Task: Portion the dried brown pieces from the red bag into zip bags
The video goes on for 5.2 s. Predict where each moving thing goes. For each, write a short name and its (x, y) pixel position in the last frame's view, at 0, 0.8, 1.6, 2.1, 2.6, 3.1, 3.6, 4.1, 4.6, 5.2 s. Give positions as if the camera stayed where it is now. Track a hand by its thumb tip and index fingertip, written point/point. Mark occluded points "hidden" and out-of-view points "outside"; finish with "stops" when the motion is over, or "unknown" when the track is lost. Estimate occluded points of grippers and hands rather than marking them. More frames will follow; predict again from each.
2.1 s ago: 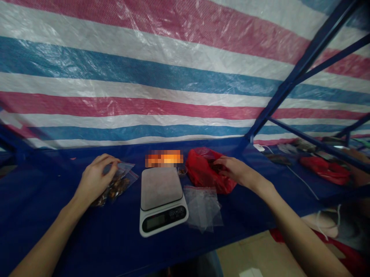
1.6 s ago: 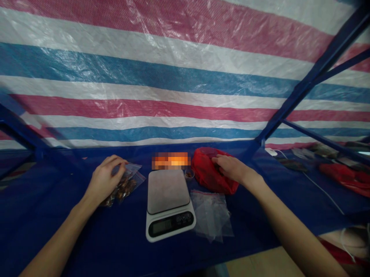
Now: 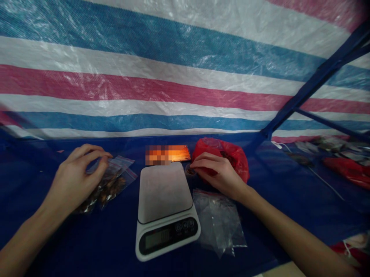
right hand: (195, 169)/(189, 170) (194, 170)/(189, 170) (215, 161)/(204, 160) (211, 164)/(201, 161) (220, 156)/(211, 158) (216, 151)/(212, 153) (195, 173)/(186, 176) (222, 160)/(209, 161) (221, 147)/(216, 149) (193, 171)/(183, 173)

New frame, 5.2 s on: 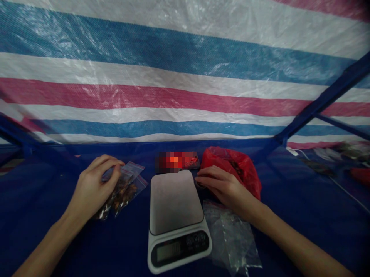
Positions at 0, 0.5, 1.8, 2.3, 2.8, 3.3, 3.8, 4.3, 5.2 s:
small clear round cup: (200, 183) (200, 183) (200, 183) (200, 183) (200, 183) (200, 183) (205, 189) (204, 186) (210, 191)
right hand: (204, 182)/(193, 183) (228, 172)/(218, 171) (223, 176)/(209, 171) (229, 167)/(219, 171) (224, 169)/(220, 169) (206, 184)/(201, 183) (212, 193)/(212, 194) (213, 186)/(210, 188) (207, 183)/(211, 188)

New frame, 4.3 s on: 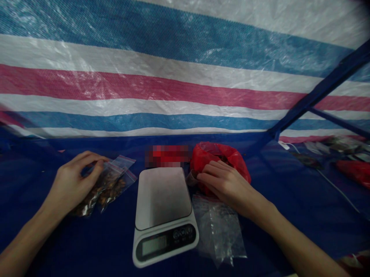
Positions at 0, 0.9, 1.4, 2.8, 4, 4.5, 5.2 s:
right hand: (202, 180)/(200, 183) (197, 177)/(201, 182) (200, 180)/(204, 187) (199, 191)/(201, 196) (205, 195)/(201, 203) (199, 178)/(195, 180) (223, 155)/(215, 155)

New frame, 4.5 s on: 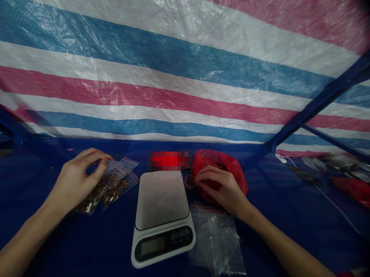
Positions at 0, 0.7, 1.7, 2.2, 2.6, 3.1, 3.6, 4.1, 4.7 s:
left hand: (108, 161)/(111, 161) (113, 164)/(116, 163) (111, 165)/(117, 165) (111, 165)/(117, 165) (110, 165)/(116, 165) (114, 166)/(120, 166) (116, 168)/(122, 168) (117, 169)/(123, 170) (113, 167)/(119, 168)
right hand: (198, 183)/(194, 185) (222, 164)/(214, 163) (222, 159)/(215, 162) (220, 162)/(213, 164) (222, 161)/(215, 162) (194, 183)/(187, 186) (189, 177)/(185, 179) (219, 163)/(208, 164) (213, 172)/(206, 177)

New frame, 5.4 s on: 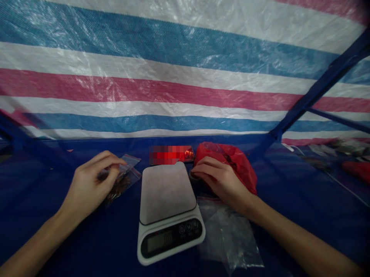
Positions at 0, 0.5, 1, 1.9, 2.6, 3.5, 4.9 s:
right hand: (197, 171)/(190, 176) (194, 175)/(190, 174) (220, 164)/(213, 159) (228, 148)/(224, 151) (197, 172)/(194, 176) (200, 175)/(195, 178) (218, 172)/(205, 182)

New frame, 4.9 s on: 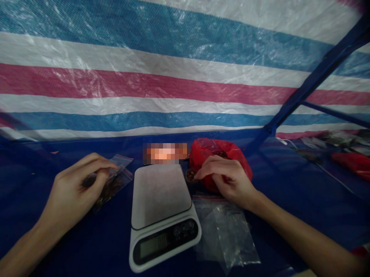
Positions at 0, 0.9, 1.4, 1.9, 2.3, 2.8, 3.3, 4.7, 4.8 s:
small clear zip bag: hidden hidden (232, 230) (233, 224) (231, 206) (162, 119) (163, 126) (148, 177) (148, 176)
left hand: (109, 167)/(118, 170) (110, 168)/(118, 171) (103, 165)/(113, 168) (101, 165)/(111, 168) (108, 163)/(118, 157) (176, 123)/(179, 129) (165, 125)/(172, 124) (149, 156)/(154, 158) (150, 156)/(156, 156)
right hand: (214, 170)/(200, 181) (232, 159)/(230, 172) (230, 205)/(228, 196) (231, 196)/(230, 204) (243, 182)/(238, 188) (165, 113)/(162, 118) (168, 122)/(158, 124) (193, 184)/(188, 165) (193, 182)/(188, 169)

